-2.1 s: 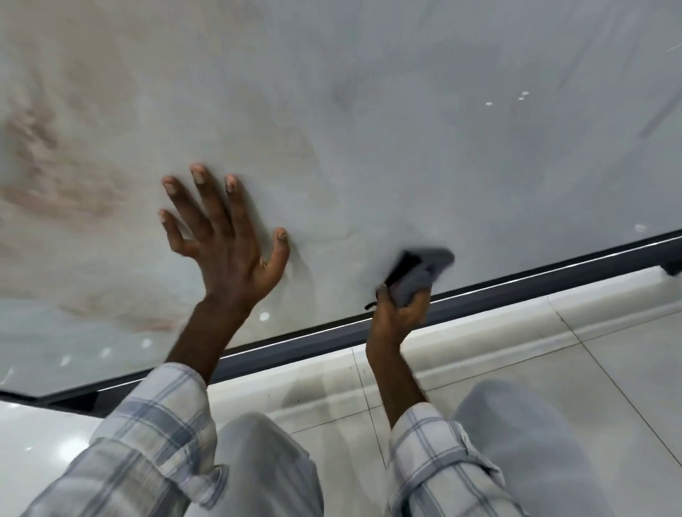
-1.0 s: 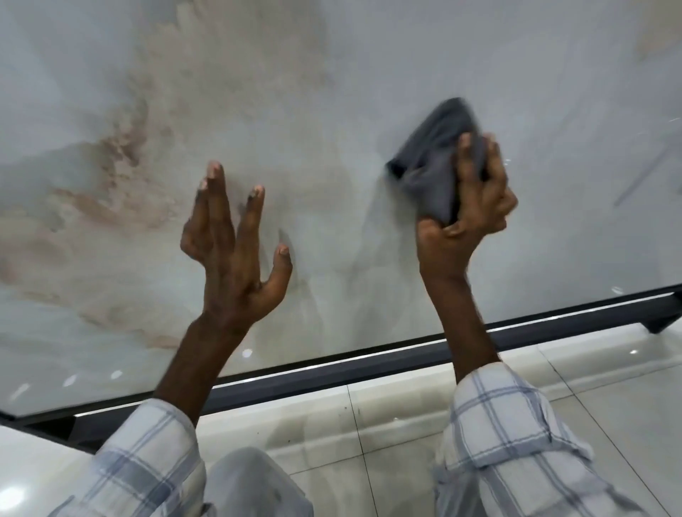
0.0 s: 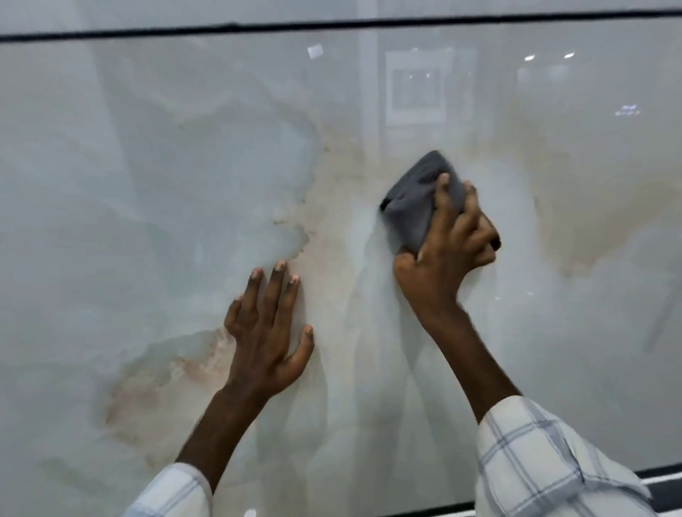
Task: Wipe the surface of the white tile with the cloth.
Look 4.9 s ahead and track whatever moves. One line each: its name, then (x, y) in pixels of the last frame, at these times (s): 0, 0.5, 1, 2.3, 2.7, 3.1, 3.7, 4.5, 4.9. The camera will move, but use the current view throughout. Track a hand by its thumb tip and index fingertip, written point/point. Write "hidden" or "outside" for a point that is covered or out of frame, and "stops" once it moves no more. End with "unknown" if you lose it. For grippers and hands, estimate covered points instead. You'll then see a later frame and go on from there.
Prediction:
folded gray cloth: (432, 205) (425, 92) (430, 72) (419, 88) (446, 131) (441, 177) (476, 197) (564, 200) (438, 361)
left hand: (305, 322)/(290, 273) (279, 186)/(255, 122) (278, 184)/(254, 119) (301, 188)/(284, 126) (368, 237)/(356, 176) (369, 234)/(357, 173) (374, 239)/(359, 177) (383, 343)/(379, 290) (379, 362)/(376, 313)
right hand: (407, 252)/(438, 176) (406, 157)/(396, 38) (386, 111)/(414, 18) (424, 113)/(420, 22) (454, 141)/(448, 62) (439, 187)/(432, 126) (477, 199)/(472, 144) (522, 216)/(581, 190) (433, 364)/(430, 318)

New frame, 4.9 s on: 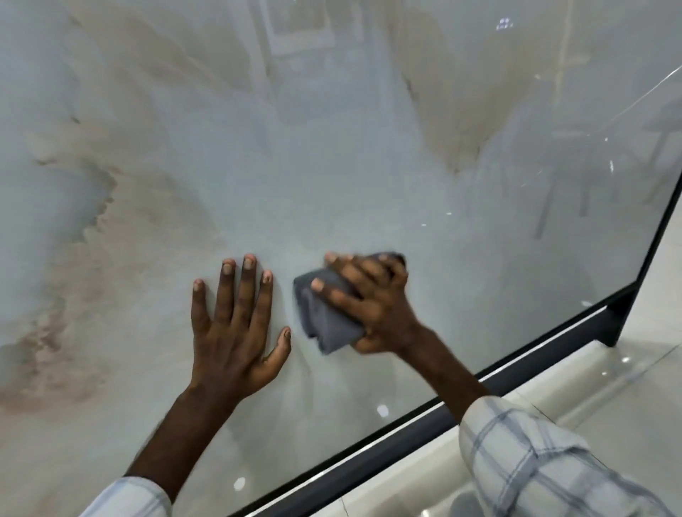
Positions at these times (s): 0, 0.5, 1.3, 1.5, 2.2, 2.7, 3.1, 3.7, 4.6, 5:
folded gray cloth: (344, 298) (377, 192) (455, 218) (352, 283) (355, 347) (436, 355) (425, 389) (370, 424) (510, 349) (511, 346)
left hand: (281, 317)/(259, 264) (281, 316)/(259, 263) (282, 316)/(256, 266) (280, 318)/(261, 269) (307, 378)/(298, 332) (304, 382)/(300, 338) (306, 378)/(301, 338) (315, 391)/(306, 352) (442, 304)/(438, 264) (438, 302)/(433, 264)
right hand: (342, 302)/(325, 254) (344, 232)/(388, 166) (423, 228)/(473, 204) (335, 311)/(353, 263) (349, 365)/(375, 320) (424, 348)/(450, 364) (414, 378)/(434, 394) (379, 396)/(369, 399) (496, 340)/(505, 335) (498, 339)/(508, 332)

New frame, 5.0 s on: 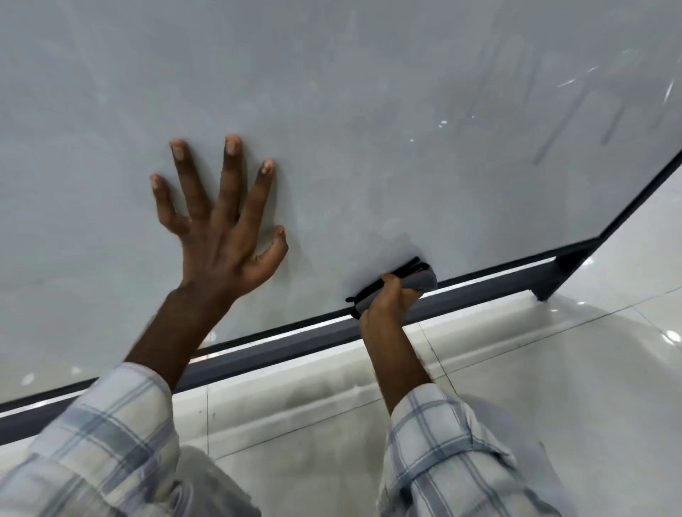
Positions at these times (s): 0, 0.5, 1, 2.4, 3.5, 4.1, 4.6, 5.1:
folded gray cloth: (394, 287) (340, 265) (397, 276) (303, 205) outside hidden hidden hidden
left hand: (271, 217)/(249, 156) (273, 220)/(250, 153) (264, 222)/(254, 155) (165, 97)/outside unknown
right hand: (381, 276)/(399, 269) (332, 285)/(345, 235) (378, 283)/(411, 264) (316, 181)/(281, 141) outside unknown

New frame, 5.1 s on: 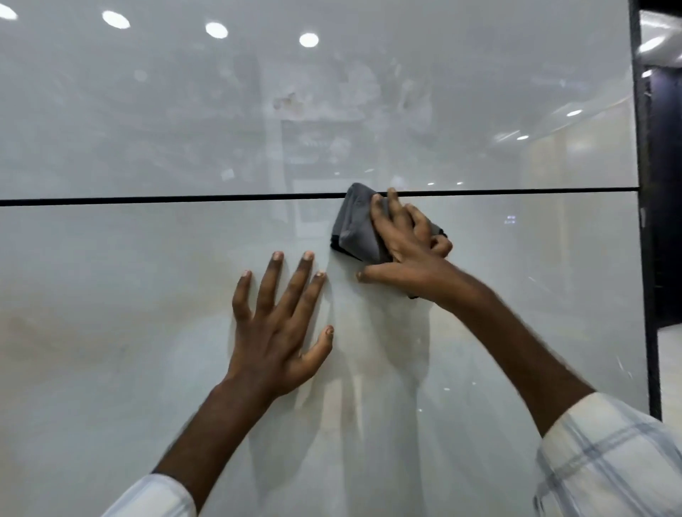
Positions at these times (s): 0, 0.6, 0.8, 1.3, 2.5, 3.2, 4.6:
folded gray cloth: (378, 229) (387, 225) (415, 229) (375, 242) (470, 241) (433, 381) outside
left hand: (319, 322)/(310, 268) (320, 324)/(310, 271) (320, 325)/(310, 273) (321, 325)/(309, 271) (363, 308)/(353, 249) (370, 327)/(365, 267) outside/(399, 475)
right hand: (359, 269)/(370, 195) (388, 254)/(369, 203) (403, 270)/(406, 194) (356, 268)/(341, 198) (440, 263)/(446, 213) (415, 404)/(393, 364) (430, 508)/(468, 479)

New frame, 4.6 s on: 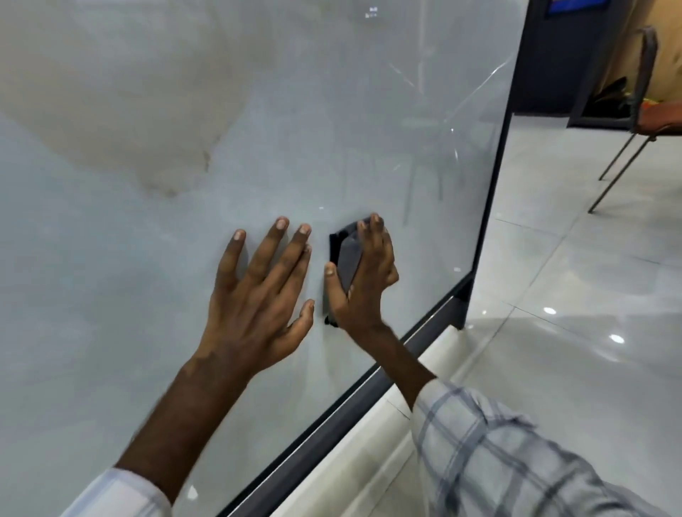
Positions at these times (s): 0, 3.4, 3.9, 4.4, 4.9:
folded gray cloth: (352, 261) hidden hidden (451, 214) (455, 248)
left hand: (302, 290)/(293, 237) (365, 284)/(358, 246) (371, 284)/(363, 247) (380, 233)/(363, 190) (372, 225)/(347, 188)

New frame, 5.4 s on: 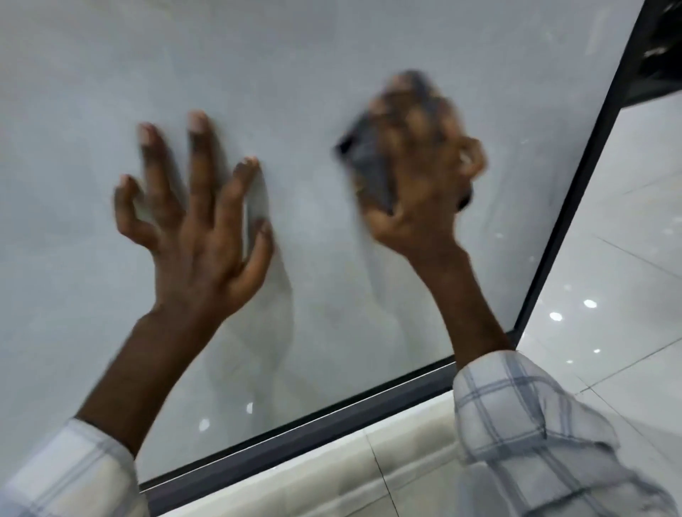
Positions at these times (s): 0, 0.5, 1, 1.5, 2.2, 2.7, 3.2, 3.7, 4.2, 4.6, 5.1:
folded gray cloth: (394, 155) (361, 136) outside outside outside outside outside outside outside outside (507, 119)
left hand: (259, 217)/(227, 153) (235, 158)/(200, 55) (233, 102)/outside outside outside outside outside (385, 37)/outside (390, 41)/outside (381, 49)/outside (391, 184)/(417, 94)
right hand: (372, 162)/(385, 107) (344, 153)/(321, 84) (357, 44)/outside outside outside outside outside outside outside outside (491, 112)/(548, 39)

